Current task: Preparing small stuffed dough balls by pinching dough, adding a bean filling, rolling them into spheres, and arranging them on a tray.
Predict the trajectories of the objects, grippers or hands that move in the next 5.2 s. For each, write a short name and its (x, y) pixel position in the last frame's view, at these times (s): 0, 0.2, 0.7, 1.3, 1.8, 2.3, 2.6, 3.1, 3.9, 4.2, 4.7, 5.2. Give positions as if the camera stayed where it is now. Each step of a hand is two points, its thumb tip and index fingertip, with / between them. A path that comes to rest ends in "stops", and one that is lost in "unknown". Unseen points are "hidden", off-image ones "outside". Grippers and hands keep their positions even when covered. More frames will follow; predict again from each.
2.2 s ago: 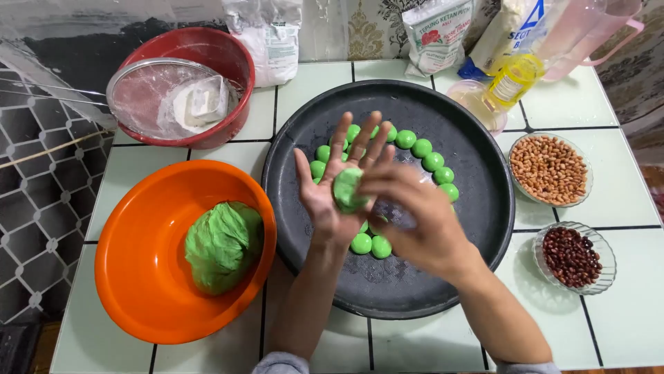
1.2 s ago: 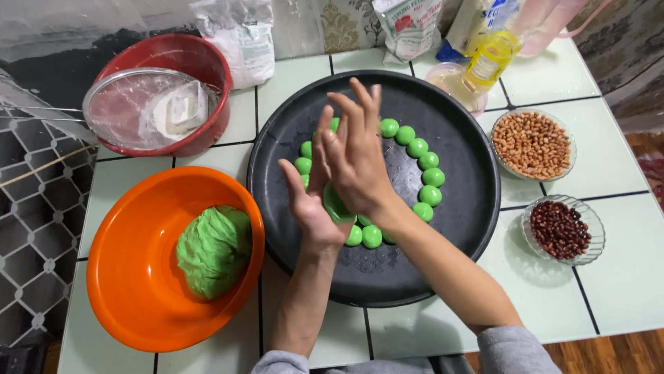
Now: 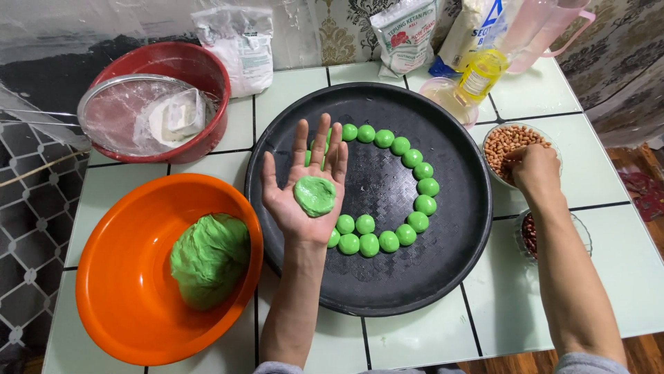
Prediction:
small piece of green dough: (314, 195) (316, 195) (317, 194) (336, 197) (344, 203) (346, 205) (344, 204) (344, 206) (337, 203) stops
pinch of light brown beans: hidden hidden hidden hidden hidden (346, 205) (343, 202) (344, 201) (338, 199) (340, 198) (338, 193) hidden
left hand: (270, 153)/(303, 123) (275, 152)/(306, 126) (275, 152)/(306, 124) (295, 152)/(331, 128) (306, 156)/(346, 133) (310, 157)/(347, 134) (306, 157)/(345, 133) (304, 157)/(342, 134) (301, 155)/(336, 133) (301, 156)/(337, 132) (306, 155)/(343, 132) (301, 154)/(341, 124)
right hand: (520, 169)/(508, 158) (519, 168)/(504, 159) (527, 164)/(517, 153) (456, 151)/(440, 152) (361, 204)/(342, 203) (360, 196)/(344, 197) (368, 188)/(344, 193) (369, 195)/(349, 205) (356, 209)/(345, 204) (346, 230)/(341, 212) (345, 188)/(346, 189) (343, 198)/(341, 189)

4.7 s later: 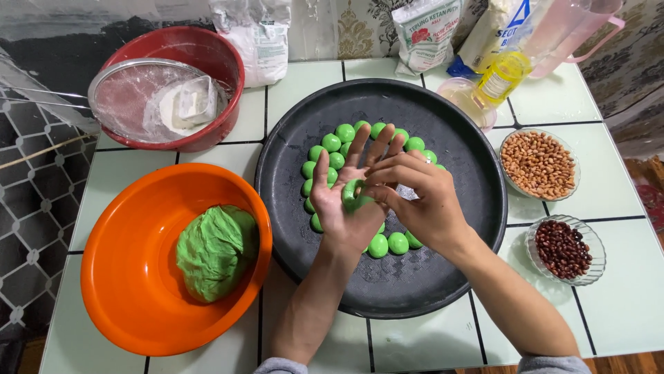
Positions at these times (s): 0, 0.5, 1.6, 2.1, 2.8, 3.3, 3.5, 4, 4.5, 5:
small piece of green dough: (355, 196) (353, 200) (354, 202) (343, 198) (354, 199) (348, 201) (345, 202) (346, 199) (342, 204) (342, 195)
left hand: (326, 150)/(366, 128) (322, 149)/(364, 120) (325, 146)/(369, 130) (306, 145)/(348, 131) (310, 174)/(346, 131) (281, 168)/(337, 126) (278, 169)/(336, 125) (261, 171)/(315, 126) (250, 167)/(298, 127) (281, 151)/(325, 130)
right hand: (366, 187)/(367, 188) (364, 197)/(362, 187) (367, 202)/(359, 192) (363, 203)/(347, 194) (374, 192)/(352, 176) (370, 199)/(350, 197) (352, 214)/(342, 197) (349, 207)/(341, 198) (347, 211)/(335, 203) (353, 187)/(337, 188)

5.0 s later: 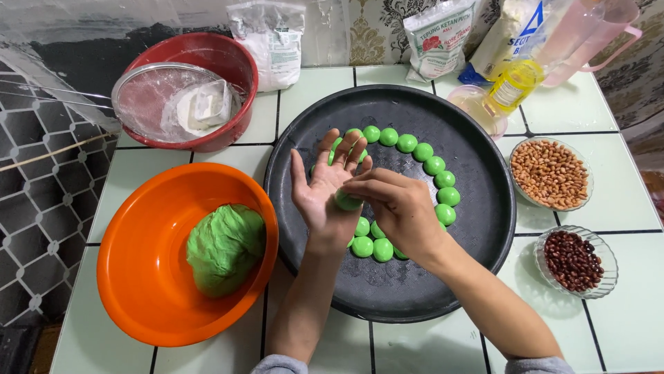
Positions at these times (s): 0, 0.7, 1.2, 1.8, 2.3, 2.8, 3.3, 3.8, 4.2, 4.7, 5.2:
small piece of green dough: (348, 198) (345, 199) (341, 202) (338, 202) (339, 205) (339, 201) (339, 201) (330, 199) (329, 200) (333, 202) (343, 209)
left hand: (289, 154)/(333, 135) (297, 146)/(338, 136) (293, 147)/(330, 134) (298, 144)/(339, 130) (308, 143)/(348, 135) (302, 145)/(343, 130) (306, 145)/(342, 129) (273, 161)/(306, 132) (269, 178)/(300, 143) (272, 174)/(306, 143) (290, 170)/(327, 140)
right hand: (358, 191)/(342, 191) (366, 192)/(345, 199) (358, 195)/(339, 195) (346, 216)/(333, 195) (344, 234)/(324, 195) (341, 214)/(328, 177) (330, 213)/(322, 176) (353, 195)/(351, 184) (342, 200)/(335, 188) (340, 204)/(344, 167) (347, 216)/(343, 189)

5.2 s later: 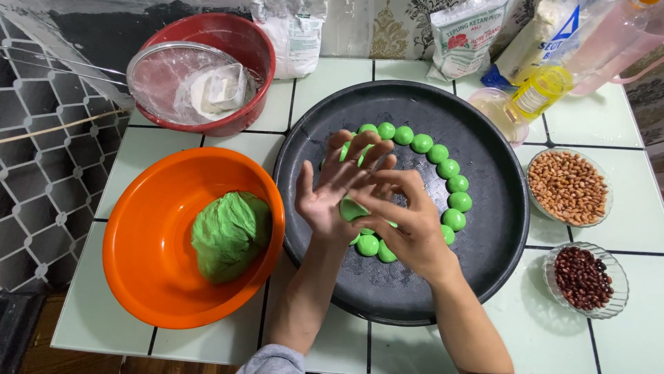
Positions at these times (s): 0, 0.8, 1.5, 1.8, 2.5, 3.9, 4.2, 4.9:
small piece of green dough: (353, 210) (363, 200) (358, 197) (357, 196) (361, 199) stops
left hand: (302, 165)/(343, 137) (320, 159)/(353, 136) (311, 160)/(345, 136) (314, 165)/(344, 139) (318, 155)/(351, 134) (314, 171)/(343, 140) (312, 171)/(340, 140) (295, 171)/(331, 141)
right hand: (356, 217)/(355, 189) (359, 209)/(358, 197) (371, 197)/(372, 178) (373, 195)/(376, 176) (372, 200)/(364, 189) (367, 207)/(379, 174) (368, 200)/(388, 165) (359, 209)/(390, 149)

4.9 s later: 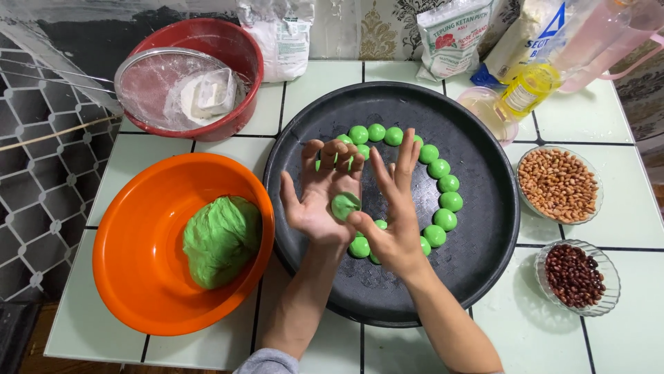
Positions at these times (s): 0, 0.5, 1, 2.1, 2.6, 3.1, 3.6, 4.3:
left hand: (281, 176)/(316, 144) (301, 157)/(339, 139) (314, 157)/(354, 139) (301, 155)/(341, 137) (300, 159)/(337, 139) (297, 161)/(335, 141) (300, 161)/(335, 143) (294, 163)/(326, 143)
right hand: (344, 212)/(373, 151) (351, 209)/(345, 200) (363, 219)/(357, 179) (355, 206)/(349, 194) (352, 214)/(358, 200) (358, 206)/(350, 203) (356, 213)/(351, 189) (360, 201)/(356, 198)

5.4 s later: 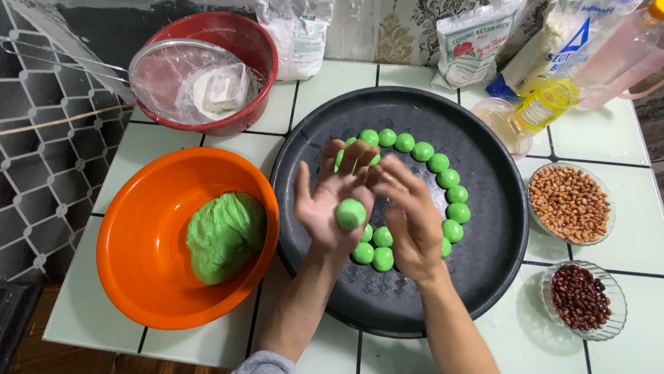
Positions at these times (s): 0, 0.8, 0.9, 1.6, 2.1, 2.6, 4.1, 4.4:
small piece of green dough: (350, 214) (397, 261) hidden hidden hidden (390, 238) hidden hidden
left hand: (300, 166)/(337, 145) (351, 236)/(383, 157) (355, 257)/(391, 188) (327, 219)/(355, 198) (380, 254)/(344, 222) (313, 208)/(381, 157) (360, 194)/(404, 147) (332, 210)/(396, 149)
right hand: (390, 210)/(377, 186) (394, 287)/(422, 195) (408, 231)/(435, 149) (350, 304)/(389, 205) (374, 253)/(421, 172) (369, 238)/(416, 168) (350, 301)/(387, 225) (378, 213)/(420, 166)

